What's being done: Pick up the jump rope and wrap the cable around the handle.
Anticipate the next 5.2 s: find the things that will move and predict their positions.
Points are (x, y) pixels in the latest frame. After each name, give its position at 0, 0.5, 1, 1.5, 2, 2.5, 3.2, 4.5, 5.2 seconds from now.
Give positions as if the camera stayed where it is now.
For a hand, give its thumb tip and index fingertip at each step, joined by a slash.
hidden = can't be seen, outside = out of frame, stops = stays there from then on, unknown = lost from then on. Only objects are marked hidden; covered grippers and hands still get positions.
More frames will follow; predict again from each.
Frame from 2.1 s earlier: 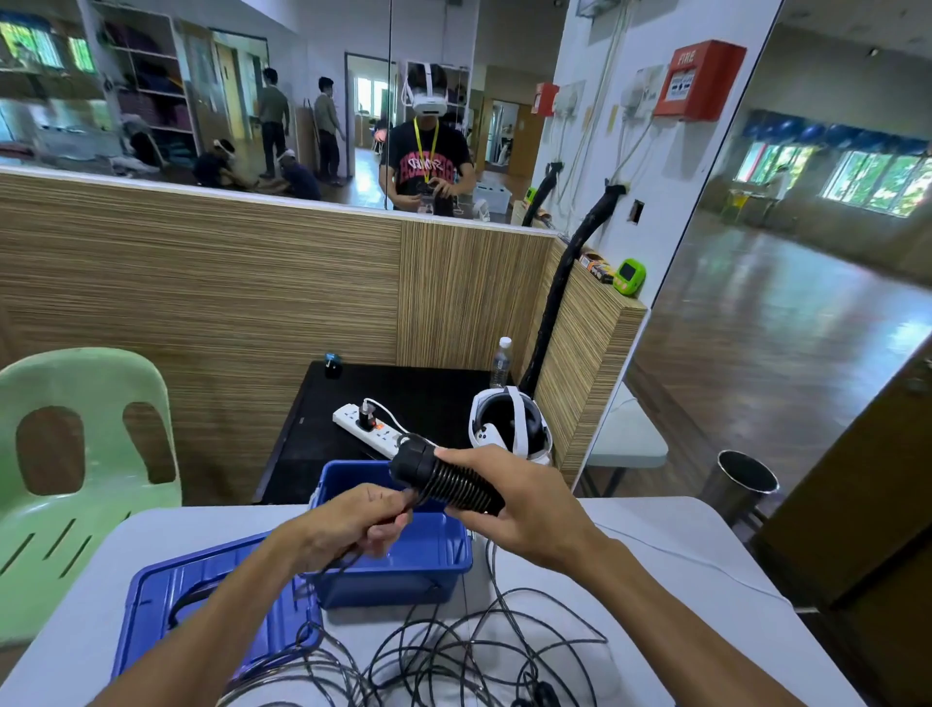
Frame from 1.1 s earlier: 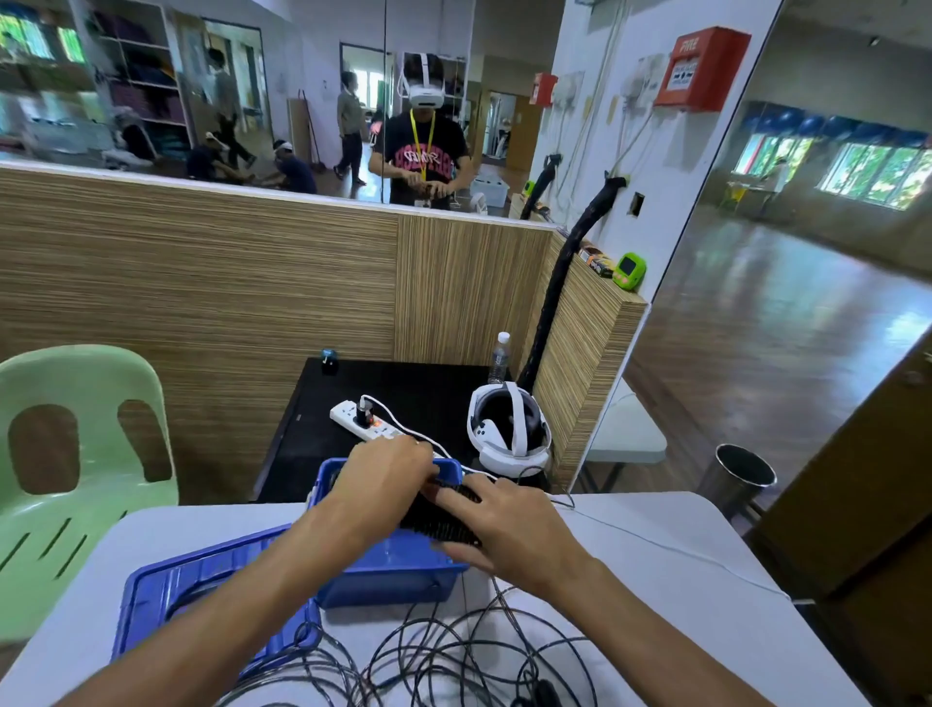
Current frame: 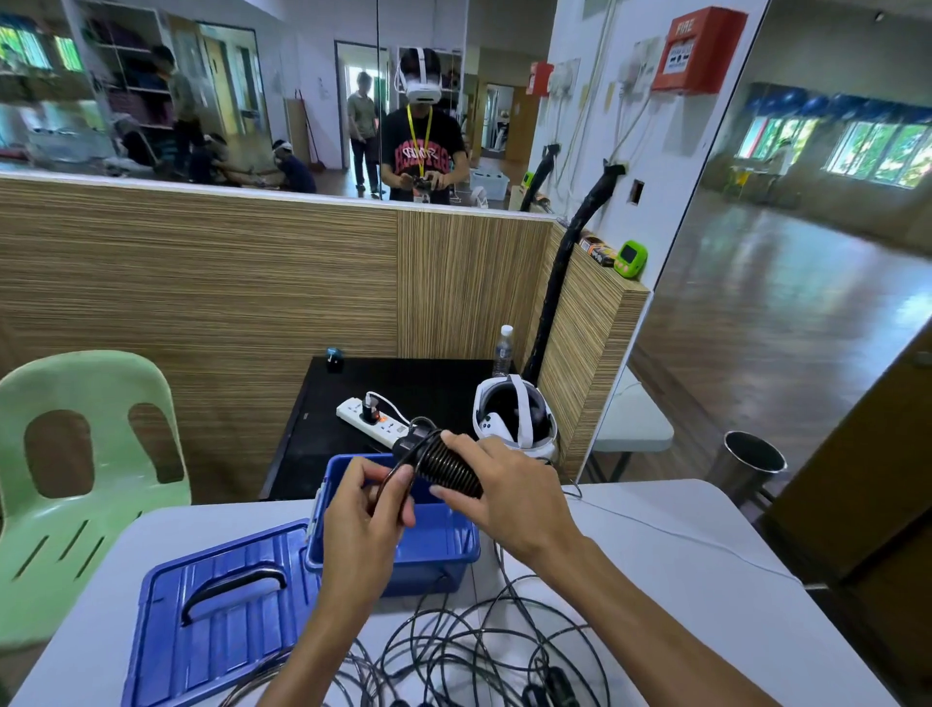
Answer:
black-handled jump rope: (443, 464) (448, 445) (458, 430) (442, 451) (444, 463) (444, 459) (447, 470) stops
left hand: (403, 469)/(403, 482) (406, 462)/(404, 463) (427, 424)/(432, 434) (415, 423)/(416, 439) (419, 424)/(421, 424) (417, 443)/(424, 426) (424, 458)/(427, 446) (420, 472)/(428, 458) (426, 453)/(435, 437)
right hand: (434, 485)/(446, 430) (434, 464)/(452, 427) (442, 455)/(467, 399) (479, 511)/(458, 411) (462, 504)/(445, 417) (469, 503)/(448, 419) (486, 525)/(459, 439) (494, 529)/(463, 447) (490, 526)/(460, 450)

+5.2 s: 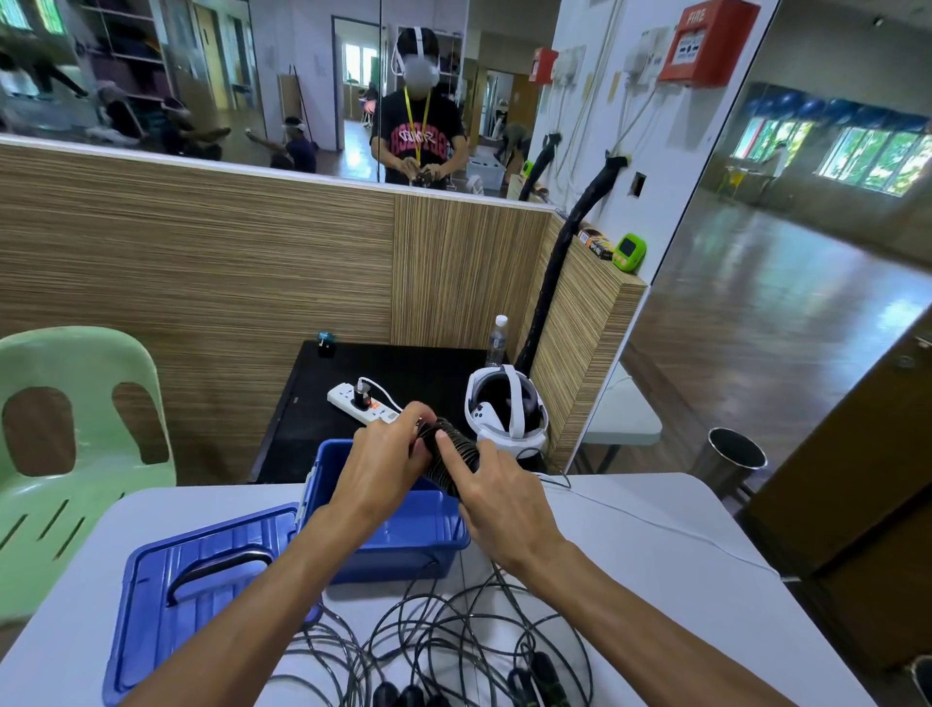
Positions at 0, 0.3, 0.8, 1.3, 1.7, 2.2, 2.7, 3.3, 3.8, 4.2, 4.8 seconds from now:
black-handled jump rope: (447, 458) (443, 467) (442, 467) (443, 465) (453, 461) (439, 463) (434, 457) (409, 528) (434, 511) (423, 498) (418, 498)
left hand: (421, 439)/(431, 423) (424, 446)/(423, 452) (419, 455)/(430, 455) (419, 448)/(426, 454) (432, 443)/(432, 458) (399, 464)/(382, 511) (392, 467)/(365, 509) (364, 509)/(367, 523) (425, 459)/(434, 462) (402, 460)/(410, 448) (391, 477)/(396, 456)
right hand: (483, 513)/(455, 437) (484, 518)/(456, 442) (473, 518)/(454, 440) (459, 515)/(447, 430) (462, 487)/(452, 411) (453, 496)/(448, 416) (450, 498)/(444, 412) (444, 565)/(402, 486) (455, 536)/(424, 463) (440, 528)/(414, 451) (434, 525)/(412, 448)

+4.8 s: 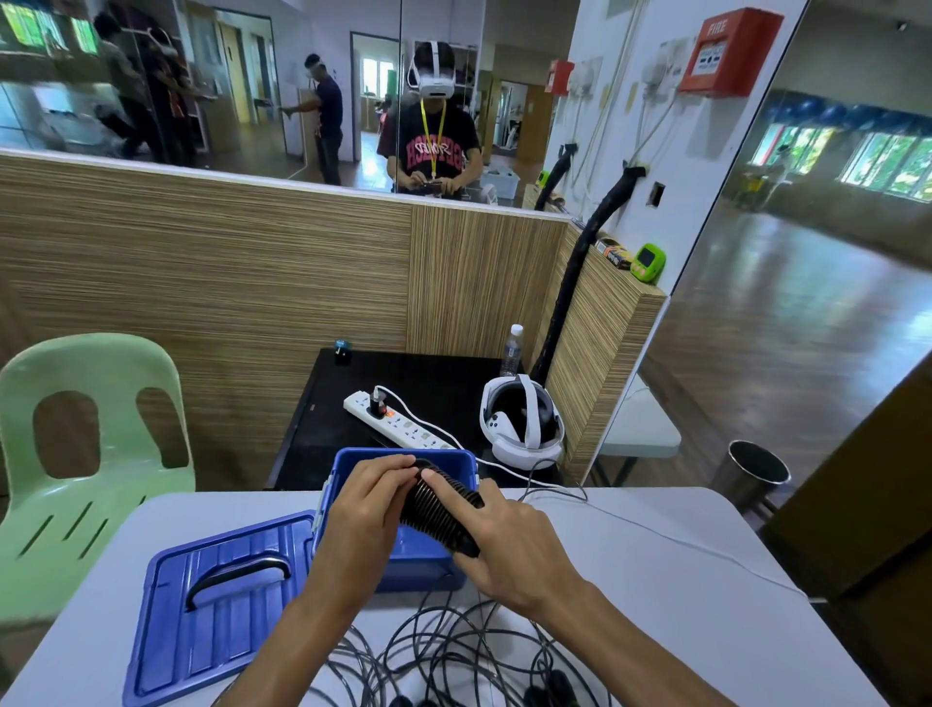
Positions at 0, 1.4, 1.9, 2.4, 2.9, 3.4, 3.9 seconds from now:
black-handled jump rope: (435, 509) (450, 509) (451, 517) stops
left hand: (409, 488)/(414, 466) (428, 489)/(423, 490) (427, 489)/(428, 496) (428, 487)/(436, 465) (432, 495)/(440, 489) (431, 490)/(436, 479) (426, 490)/(433, 481)
right hand: (452, 537)/(430, 459) (474, 561)/(444, 479) (472, 562)/(444, 482) (480, 563)/(451, 489) stops

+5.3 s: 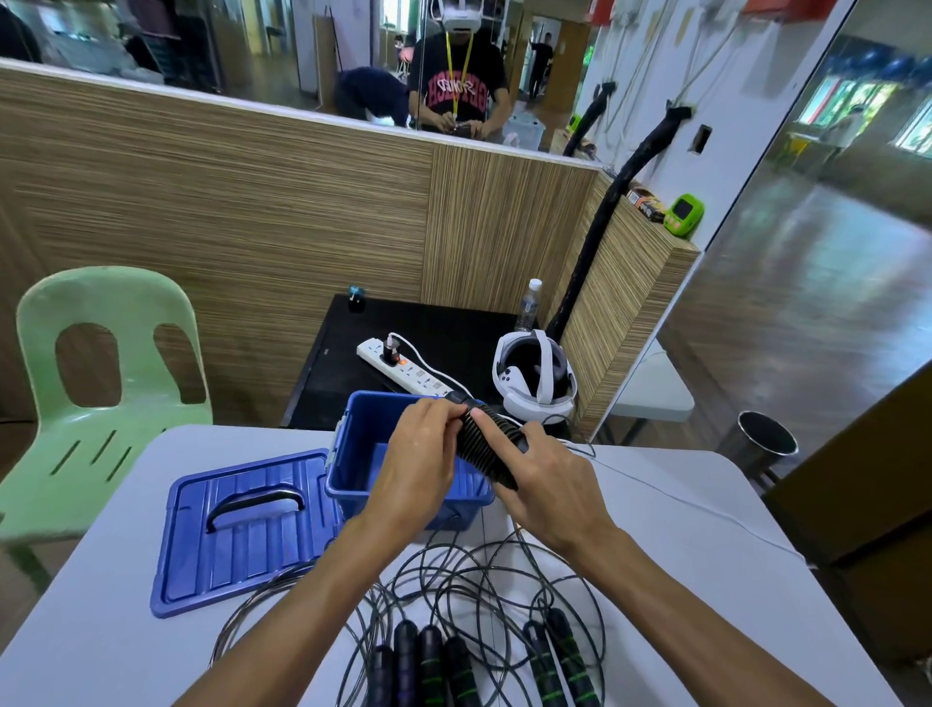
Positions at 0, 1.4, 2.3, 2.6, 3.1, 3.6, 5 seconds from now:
black-handled jump rope: (485, 443) (463, 486) (463, 490) (470, 482) (474, 479) (476, 480) (470, 496)
left hand: (454, 420)/(463, 408) (465, 429)/(461, 437) (430, 472)/(436, 451) (439, 469)/(447, 453) (444, 465)/(444, 454) (444, 451)/(447, 451) (461, 498)/(460, 455)
right hand: (500, 489)/(485, 407) (479, 516)/(456, 440) (469, 517)/(451, 442) (477, 513)/(457, 439) (484, 517)/(460, 444) (486, 522)/(464, 448) (474, 516)/(455, 452)

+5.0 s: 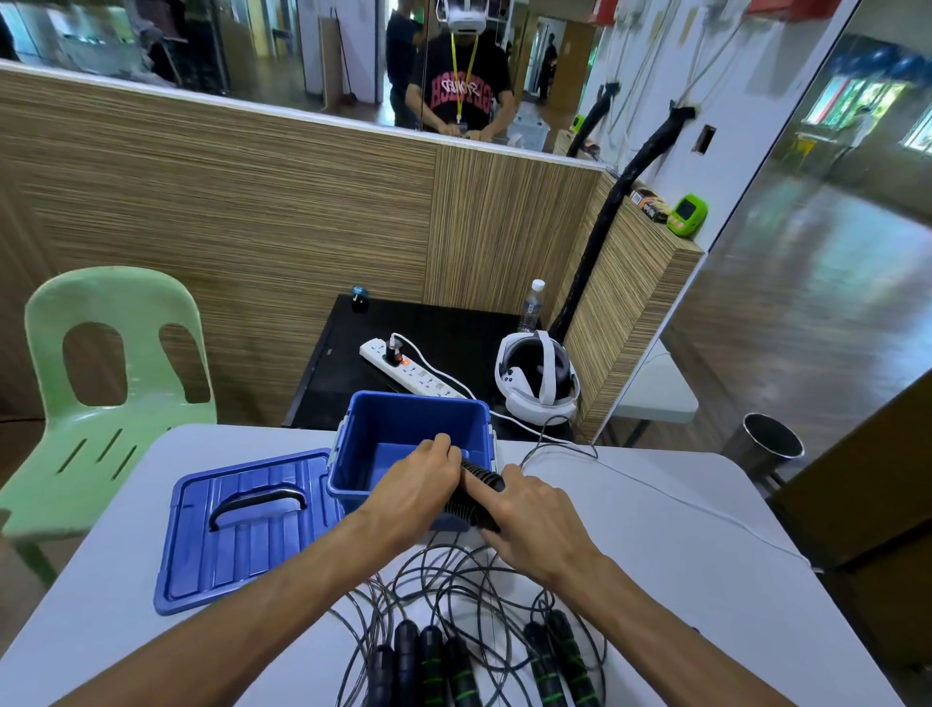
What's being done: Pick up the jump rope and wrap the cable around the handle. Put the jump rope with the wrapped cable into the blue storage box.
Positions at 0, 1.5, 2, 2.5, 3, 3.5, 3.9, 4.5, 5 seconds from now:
black-handled jump rope: (470, 496) (463, 494) (461, 502) (461, 498) (474, 486) (471, 473) (447, 464) (423, 464) (394, 423)
left hand: (461, 498)/(460, 455) (449, 468)/(459, 463) (436, 487)/(450, 469) (467, 472)/(458, 468) (470, 471)/(464, 460) (451, 480)/(456, 471) (409, 453)/(412, 430) (414, 439)/(417, 424) (350, 408)/(338, 387)
right hand: (475, 516)/(455, 452) (487, 534)/(464, 465) (485, 543)/(457, 476) (486, 523)/(494, 464) (464, 508)/(498, 460) (460, 498)/(477, 438) (436, 485)/(470, 432) (404, 485)/(443, 417) (372, 439)/(397, 398)

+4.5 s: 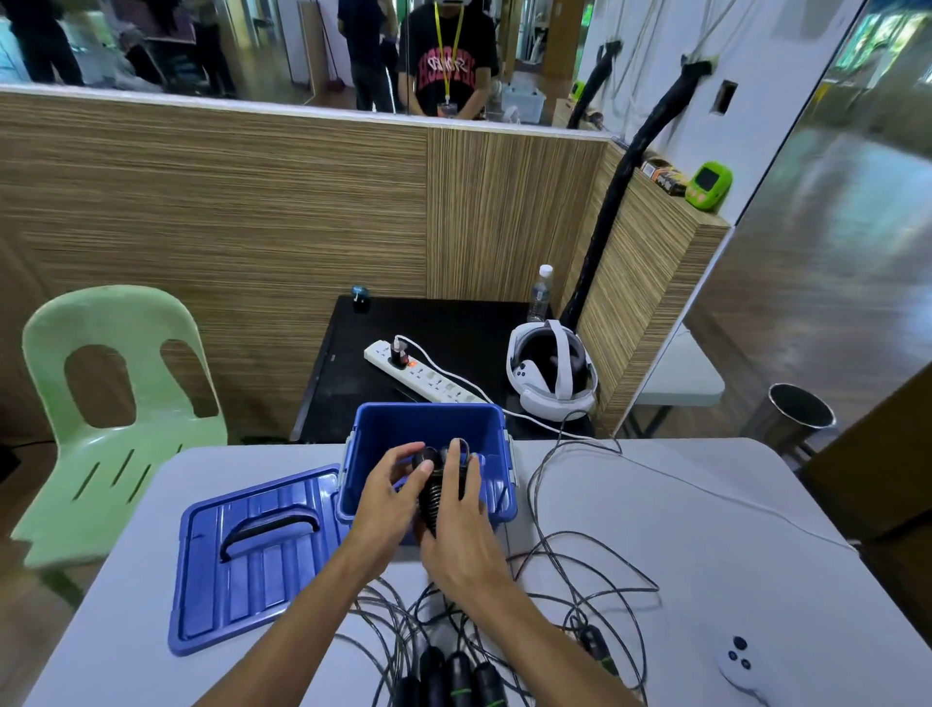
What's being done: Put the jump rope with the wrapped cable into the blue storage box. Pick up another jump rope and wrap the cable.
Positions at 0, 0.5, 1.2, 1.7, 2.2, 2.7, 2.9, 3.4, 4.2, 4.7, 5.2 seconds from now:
black-handled jump rope: (437, 487) (403, 438) (391, 470) stops
jump rope with blue-striped handles: (421, 682) (421, 682) (421, 682) (421, 682) (421, 682) outside outside outside (449, 420) (468, 289) (445, 282)
left hand: (425, 461)/(427, 444) (355, 427)/(341, 404) (354, 437)/(349, 421) (405, 500)/(403, 458) (434, 643)/(458, 625) outside/(435, 691) outside/(437, 684) outside/(420, 671) (399, 436)/(434, 388) (421, 311)/(453, 258) (401, 317)/(419, 237)
right hand: (418, 512)/(454, 436) (382, 458)/(404, 411) (366, 482)/(387, 434) (423, 506)/(447, 462) (471, 687)/(492, 627) outside outside outside (480, 455)/(479, 385) (516, 314)/(517, 264) (511, 311)/(492, 258)

